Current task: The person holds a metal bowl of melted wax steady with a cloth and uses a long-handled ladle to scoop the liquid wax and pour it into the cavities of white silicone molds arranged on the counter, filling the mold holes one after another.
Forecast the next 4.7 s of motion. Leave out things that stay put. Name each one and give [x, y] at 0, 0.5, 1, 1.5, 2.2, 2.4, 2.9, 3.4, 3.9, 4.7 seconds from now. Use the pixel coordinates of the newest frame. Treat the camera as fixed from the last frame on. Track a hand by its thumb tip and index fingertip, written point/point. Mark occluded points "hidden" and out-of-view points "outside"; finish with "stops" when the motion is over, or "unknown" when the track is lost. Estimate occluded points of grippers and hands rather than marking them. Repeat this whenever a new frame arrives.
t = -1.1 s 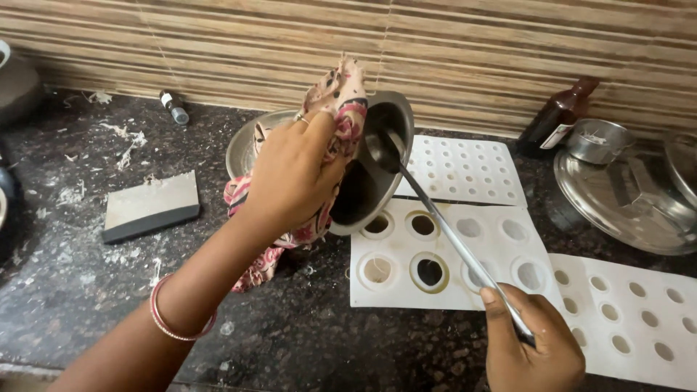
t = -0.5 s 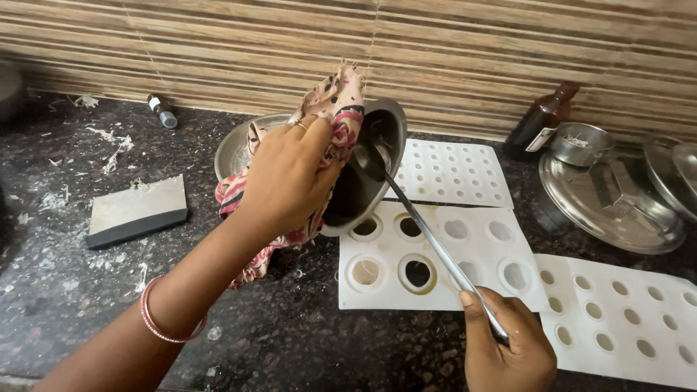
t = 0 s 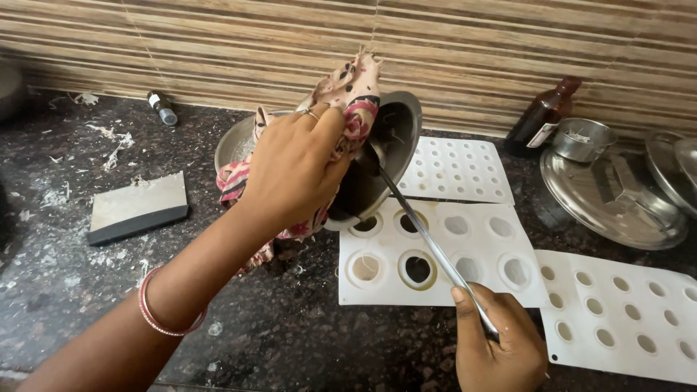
steel bowl of melted wax: [368, 163] [369, 165] [369, 166] [363, 156] [393, 151] [402, 152] [419, 156] [428, 159] [428, 161] [423, 167]
pink patterned cloth: [338, 136] [339, 135] [339, 136] [316, 147] [348, 143] [361, 143] [388, 136] [399, 136] [399, 138] [389, 148]
long-handled steel ladle: [423, 231] [417, 232] [415, 232] [413, 227] [452, 213] [457, 214] [468, 220] [473, 223] [472, 222] [474, 238]
left hand: [350, 157]/[330, 135] [349, 156]/[333, 133] [345, 157]/[332, 133] [327, 132]/[313, 111] [364, 125]/[350, 97] [376, 128]/[363, 102] [396, 139]/[388, 113] [411, 144]/[404, 121] [411, 148]/[402, 125] [399, 144]/[388, 115]
right hand: [458, 293]/[468, 282] [453, 293]/[463, 281] [450, 292]/[461, 280] [452, 283]/[463, 275] [491, 270]/[504, 263] [495, 272]/[506, 265] [502, 276]/[512, 269] [505, 277]/[515, 270] [503, 277]/[513, 270] [515, 300]/[524, 292]

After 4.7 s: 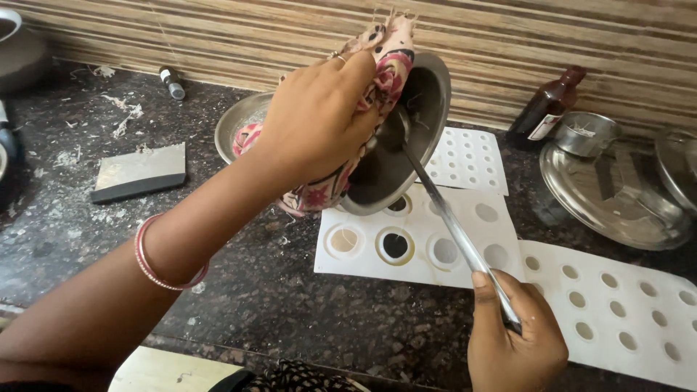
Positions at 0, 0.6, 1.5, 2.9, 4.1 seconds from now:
steel bowl of melted wax: [394, 135] [404, 171] [410, 179] [356, 131] [337, 132]
pink patterned cloth: [362, 114] [380, 139] [386, 143] [319, 114] [311, 97]
long-handled steel ladle: [446, 213] [458, 249] [462, 258] [417, 207] [391, 200]
left hand: [372, 111]/[360, 80] [396, 153]/[381, 123] [401, 165]/[394, 138] [342, 101]/[323, 55] [331, 119]/[324, 97]
right hand: [479, 276]/[490, 269] [483, 314]/[492, 306] [487, 321]/[498, 315] [449, 263]/[464, 257] [413, 248]/[425, 242]

